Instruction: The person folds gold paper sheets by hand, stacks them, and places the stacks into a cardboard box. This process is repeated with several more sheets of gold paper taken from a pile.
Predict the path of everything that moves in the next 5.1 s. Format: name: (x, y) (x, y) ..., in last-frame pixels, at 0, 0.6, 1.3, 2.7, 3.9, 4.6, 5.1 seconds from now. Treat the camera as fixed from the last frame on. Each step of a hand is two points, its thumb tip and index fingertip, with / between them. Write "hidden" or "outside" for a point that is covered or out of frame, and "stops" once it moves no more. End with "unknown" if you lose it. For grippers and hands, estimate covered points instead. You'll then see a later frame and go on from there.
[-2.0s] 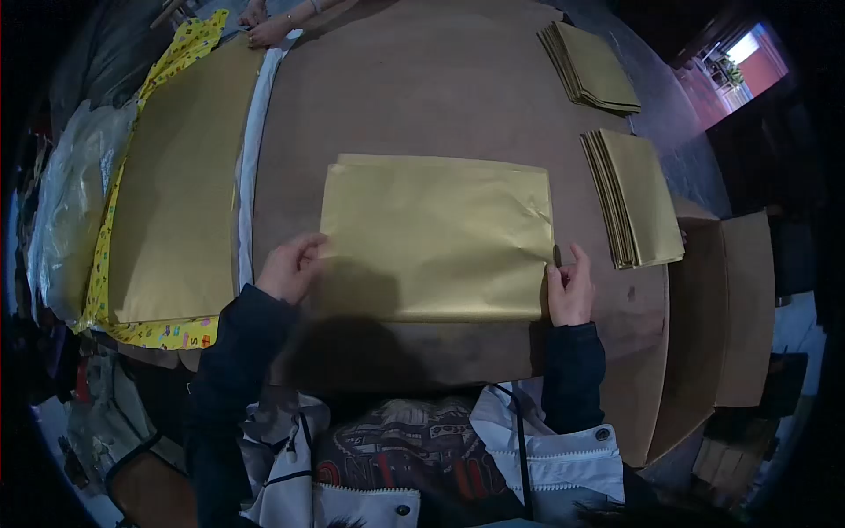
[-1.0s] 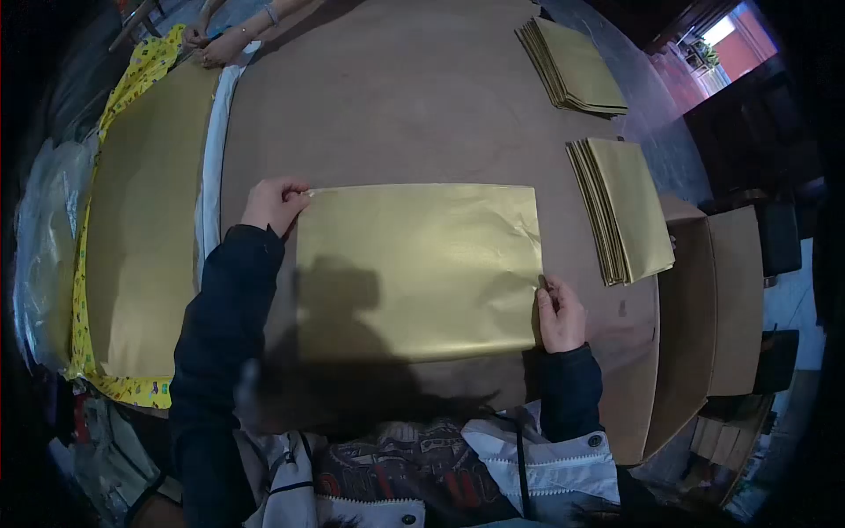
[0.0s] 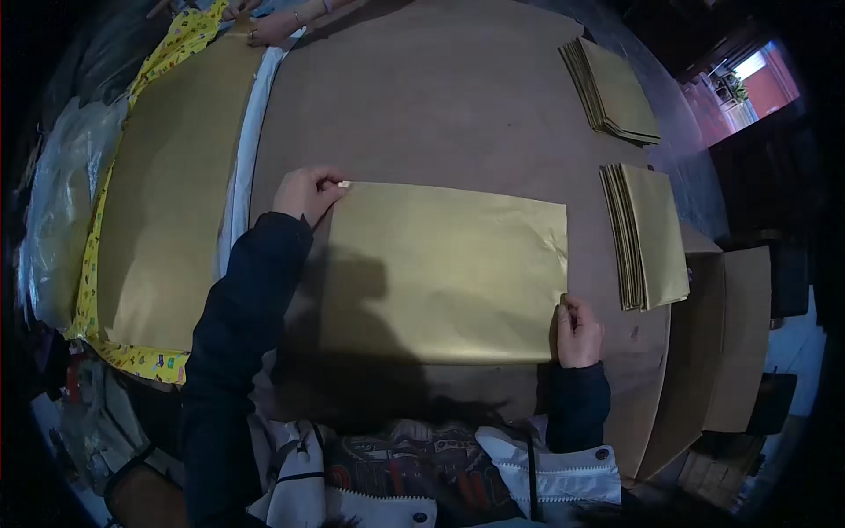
left hand: (341, 190)/(337, 179) (340, 189)/(334, 171) (344, 197)/(330, 192) (341, 190)/(342, 175) (416, 296)/(426, 248) (397, 255)/(392, 208) (381, 299)/(388, 251)
right hand: (563, 309)/(566, 298) (564, 309)/(566, 299) (563, 309)/(566, 300) (563, 310)/(569, 298) (471, 254)/(477, 215) (464, 253)/(472, 217) (463, 250)/(470, 212)

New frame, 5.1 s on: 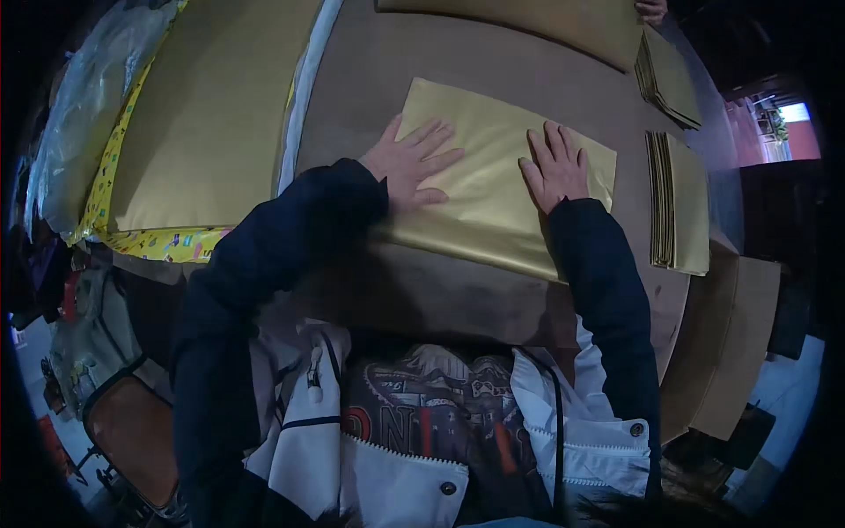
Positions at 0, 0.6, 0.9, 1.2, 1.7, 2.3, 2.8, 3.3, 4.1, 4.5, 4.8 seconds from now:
folded gold paper sheet: (491, 181) (482, 180) (483, 182) (484, 181) (492, 181) (518, 190) (524, 194) (517, 196) (514, 194) (516, 193) (523, 192)
left hand: (441, 190)/(455, 145) (362, 219)/(366, 199) (368, 218)/(366, 197) (364, 221)/(361, 193) (440, 239)/(451, 195) (411, 231)/(428, 186) (416, 228)/(430, 182) (530, 323)/(548, 273) (376, 257)/(393, 235) (384, 251)/(396, 237) (387, 232)/(401, 213)
right hand: (524, 164)/(534, 132) (524, 162)/(534, 131) (524, 162)/(534, 131) (525, 161)/(536, 132) (525, 164)/(534, 133) (405, 258)/(431, 201) (529, 297)/(566, 258) (547, 309)/(586, 273) (542, 300)/(570, 267) (486, 275)/(490, 252) (492, 261)/(495, 243)

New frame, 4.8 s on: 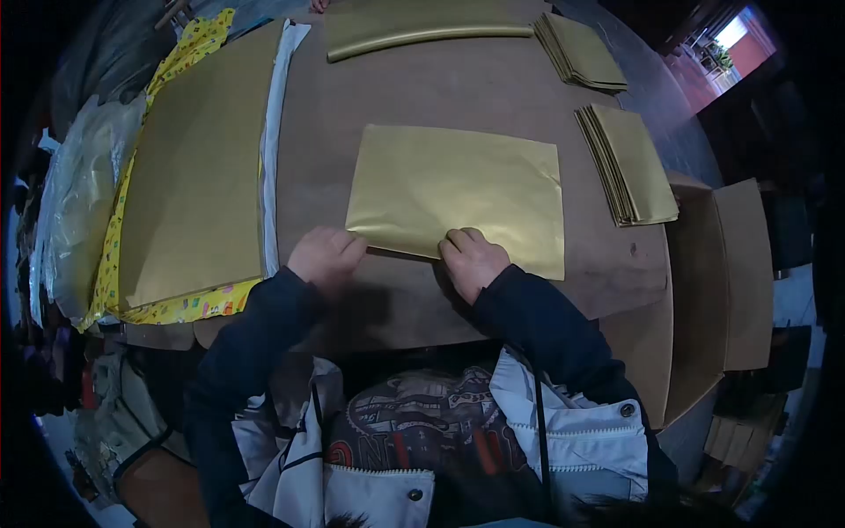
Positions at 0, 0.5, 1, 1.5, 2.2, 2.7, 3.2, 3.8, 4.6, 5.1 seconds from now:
folded gold paper sheet: (458, 195) (409, 247) (446, 274) (442, 250) (446, 225) stops
left hand: (353, 258)/(361, 239) (323, 179)/(326, 158) (374, 308)/(384, 302) (367, 296)/(377, 286) (367, 261)/(358, 239) (369, 260)/(358, 238) (374, 240)/(367, 198) (434, 246)/(440, 208) (483, 265)/(489, 226) (416, 221)/(409, 182)
right hand: (451, 263)/(450, 247) (509, 254)/(499, 234) (531, 308)/(517, 288) (527, 286)/(522, 273) (520, 254)/(520, 248) (518, 246)/(519, 245) (516, 244)/(518, 244) (525, 237)/(530, 225) (498, 219)/(496, 182) (471, 230)/(476, 188)

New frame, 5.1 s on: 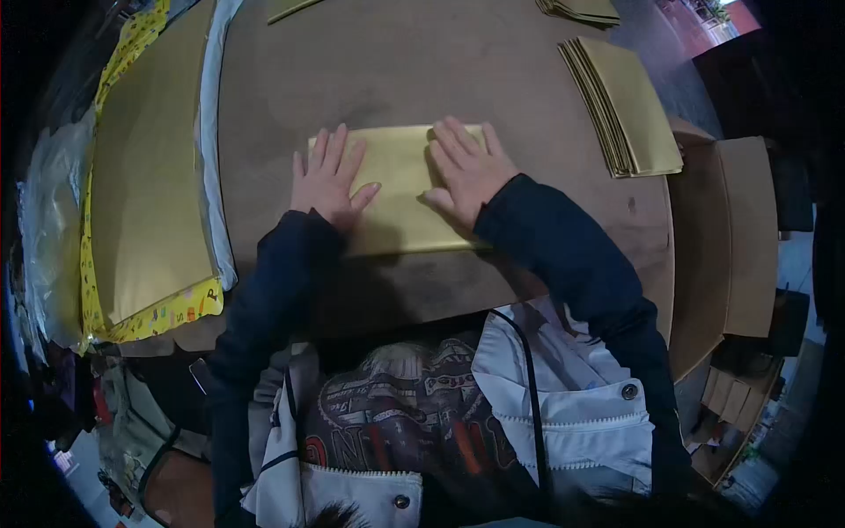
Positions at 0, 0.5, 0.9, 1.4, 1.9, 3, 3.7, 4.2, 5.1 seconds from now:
left hand: (371, 186)/(358, 142) (367, 179)/(359, 140) (360, 183)/(350, 146) (362, 183)/(351, 145) (387, 192)/(376, 154) (348, 238)/(332, 198) (454, 236)/(445, 189) (454, 236)/(447, 186) (333, 250)/(322, 212)
right hand: (434, 192)/(436, 141) (458, 283)/(464, 225) (480, 289)/(491, 233) (481, 284)/(484, 241) (455, 284)/(450, 240) (498, 263)/(502, 224) (516, 244)/(520, 203) (480, 274)/(485, 230) (486, 291)/(496, 241)

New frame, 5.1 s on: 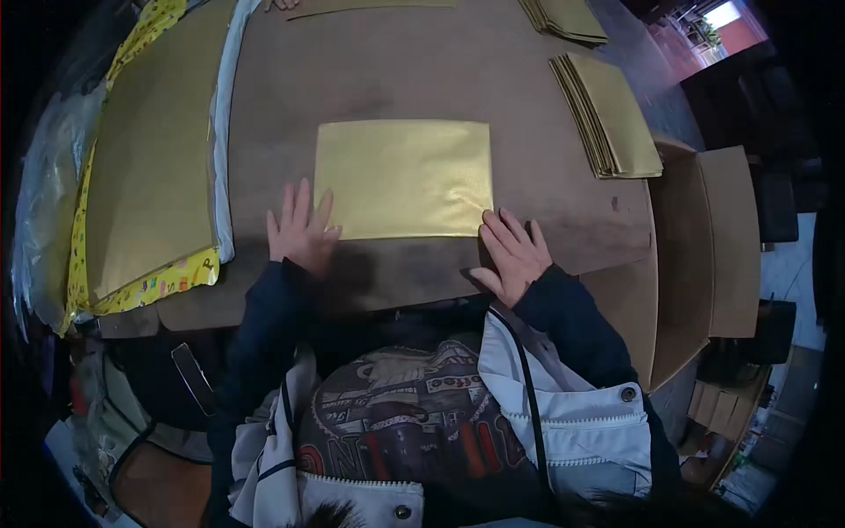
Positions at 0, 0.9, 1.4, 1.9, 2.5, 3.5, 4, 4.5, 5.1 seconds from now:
folded gold paper sheet: (404, 178) (413, 188) (423, 192) (632, 112) (613, 119) (614, 124) (609, 108) stops
right hand: (479, 273)/(489, 226) (472, 147)/(487, 142) (484, 149)/(486, 143) (684, 140)/(684, 140) (656, 145)/(656, 143) (658, 155)/(659, 160) (591, 81)/(599, 74) (582, 75)/(597, 66) (596, 55)/(603, 54)

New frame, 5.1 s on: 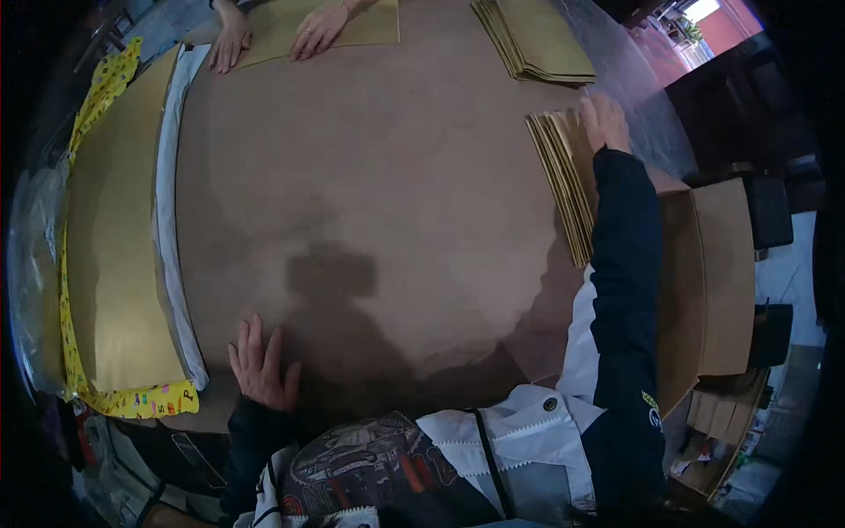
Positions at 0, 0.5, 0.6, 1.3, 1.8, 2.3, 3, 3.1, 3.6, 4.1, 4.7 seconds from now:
large gold paper sheet: (119, 227) (119, 227) (119, 227) (119, 227) (140, 247) stops
left hand: (290, 367)/(275, 329) (287, 358)/(273, 327) (289, 358)/(272, 327) (185, 403)/(173, 393) (159, 360)/(152, 354) (155, 357)/(153, 354) (168, 366)/(158, 356) (165, 364)/(158, 353) (164, 360)/(156, 347) (171, 367)/(160, 358) (164, 357)/(156, 349)
right hand: (582, 106)/(590, 101) (637, 265)/(640, 263) (628, 260)/(633, 256) (529, 207)/(538, 186) (215, 346)/(207, 329) (171, 344)/(155, 342) (159, 339)/(156, 332) (160, 338)/(156, 332) (172, 333)/(157, 330) (174, 337)/(155, 334) (175, 352)/(153, 334)

